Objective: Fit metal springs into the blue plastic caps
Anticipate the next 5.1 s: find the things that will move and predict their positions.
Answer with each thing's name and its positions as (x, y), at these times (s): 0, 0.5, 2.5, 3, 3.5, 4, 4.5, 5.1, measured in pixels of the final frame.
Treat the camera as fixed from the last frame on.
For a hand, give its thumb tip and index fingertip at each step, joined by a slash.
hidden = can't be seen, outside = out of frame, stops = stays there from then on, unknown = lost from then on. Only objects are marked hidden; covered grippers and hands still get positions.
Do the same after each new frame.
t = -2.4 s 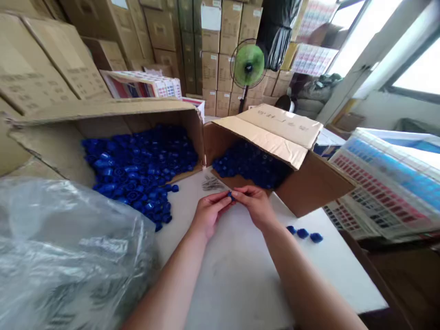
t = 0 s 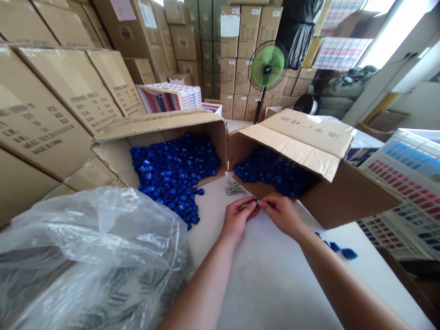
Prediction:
blue plastic cap: (255, 199) (284, 270) hidden (248, 195) (250, 197) (253, 197) (251, 197) (298, 223)
blue plastic cap: hidden hidden (232, 173) (252, 189) (255, 191) (255, 195) (253, 195) hidden
left hand: (258, 204)/(255, 197) (282, 281)/(293, 269) unknown
right hand: (260, 203)/(258, 207) (251, 200)/(246, 193) (224, 179)/(225, 171) (256, 187)/(250, 183) (261, 187)/(254, 186) (259, 195)/(254, 190) (256, 200)/(251, 195) (302, 228)/(294, 221)

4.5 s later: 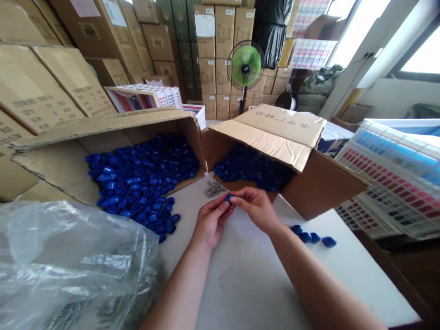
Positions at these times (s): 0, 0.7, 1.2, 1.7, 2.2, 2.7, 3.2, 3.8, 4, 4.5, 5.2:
blue plastic cap: (228, 198) (279, 219) hidden hidden hidden hidden hidden hidden hidden hidden hidden
blue plastic cap: hidden hidden hidden hidden hidden (226, 201) (259, 270) (224, 192) (220, 194) (219, 195) (217, 196)
left hand: (229, 203)/(227, 195) (235, 197)/(236, 193) (227, 198)/(233, 201) (232, 200)/(238, 204) (228, 199)/(228, 218) (238, 204)/(235, 197) (264, 281)/(275, 269) (223, 199)/(221, 190) (223, 200)/(221, 190) unknown
right hand: (232, 201)/(229, 196) (282, 224)/(275, 218) (303, 238)/(297, 226) unknown

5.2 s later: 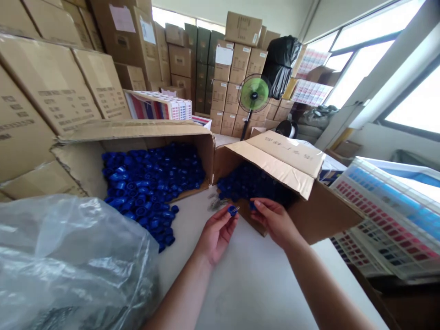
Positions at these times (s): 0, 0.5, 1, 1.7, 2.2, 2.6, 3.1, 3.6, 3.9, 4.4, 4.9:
blue plastic cap: (232, 211) (241, 216) (241, 216) (243, 219) (278, 234) (288, 242) (301, 252) stops
blue plastic cap: (252, 206) (247, 212) (247, 214) (245, 218) hidden hidden hidden hidden hidden hidden hidden
blue plastic cap: hidden hidden hidden hidden hidden hidden hidden (234, 214) (218, 206) (221, 216) (225, 227)
small metal spring: (228, 232) (228, 232) (228, 232) (228, 232) (228, 232) (228, 232) (228, 232) (228, 232) (228, 232) (236, 221) (240, 222)
left hand: (231, 215)/(231, 206) (240, 219)/(239, 210) (240, 219)/(238, 211) (244, 223)/(243, 215) (252, 232)/(247, 221) (262, 262)/(263, 266) (240, 219)/(238, 219) (237, 217)/(233, 208) (218, 209)/(216, 203) (233, 217)/(232, 217) (241, 222)/(239, 221)
right hand: (257, 203)/(252, 200) (253, 210)/(246, 206) (253, 212)/(246, 207) (246, 219)/(242, 213) (269, 238)/(269, 231) (261, 223)/(260, 216) (236, 200)/(235, 199) (239, 216)/(236, 218) (236, 225)/(238, 224) (240, 223)/(236, 216) (243, 227)/(234, 218)

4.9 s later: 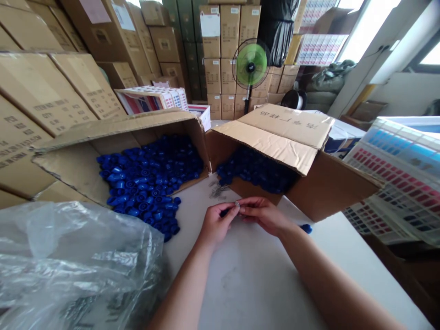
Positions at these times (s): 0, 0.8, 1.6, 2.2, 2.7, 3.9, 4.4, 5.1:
blue plastic cap: (224, 213) (221, 208) (226, 212) (228, 216) (219, 204) (216, 202) (216, 198) (226, 200)
small metal spring: (239, 206) (236, 204) (237, 205) (240, 202) (243, 198) hidden hidden hidden
left hand: (239, 207)/(239, 205) (236, 204)/(233, 199) (238, 206)/(238, 209) (243, 212)/(244, 218) (217, 202)/(222, 193) (225, 204)/(226, 194) (222, 200)/(221, 191) (227, 202)/(227, 194)
right hand: (241, 211)/(234, 203) (240, 208)/(235, 204) (238, 204)/(236, 206) (240, 208)/(241, 211) (246, 197)/(243, 195) (226, 193)/(222, 188) (162, 220)/(162, 216) (249, 181)/(245, 176)

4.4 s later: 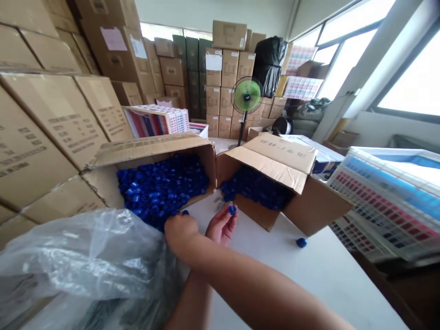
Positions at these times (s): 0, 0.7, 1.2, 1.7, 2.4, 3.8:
blue plastic cap: (232, 210) (237, 213) (240, 216) (242, 215) (242, 216) (309, 249)
blue plastic cap: hidden (252, 197) (248, 208) (246, 211) (246, 214) hidden
left hand: (231, 214)/(231, 205) (236, 215)/(235, 208) (240, 216)/(240, 211) (242, 216)/(242, 211) (245, 219)/(244, 212) (265, 266)/(269, 275)
right hand: (176, 232)/(174, 228) (256, 197)/(251, 193) (253, 205)/(244, 203) (251, 210)/(245, 206) (247, 219)/(244, 213) (242, 216)/(236, 213)

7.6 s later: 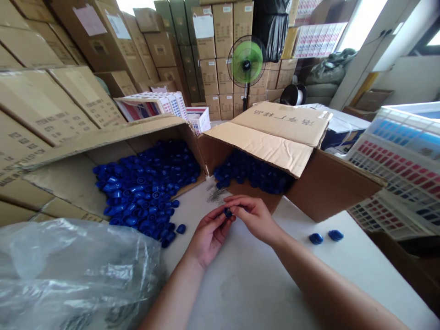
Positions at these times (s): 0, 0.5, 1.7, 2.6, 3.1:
blue plastic cap: (228, 213) (223, 207) (220, 205) (228, 212) (229, 212)
small metal spring: (232, 212) (222, 205) (220, 203) (229, 206) hidden
left hand: (226, 216)/(226, 205) (220, 212)/(221, 203) (219, 211)/(219, 202) (226, 215)/(226, 208) (227, 215)/(227, 209)
right hand: (230, 209)/(224, 207) (225, 221)/(230, 220) (241, 201)/(235, 196) (237, 201)/(232, 198) (237, 203)/(233, 199)

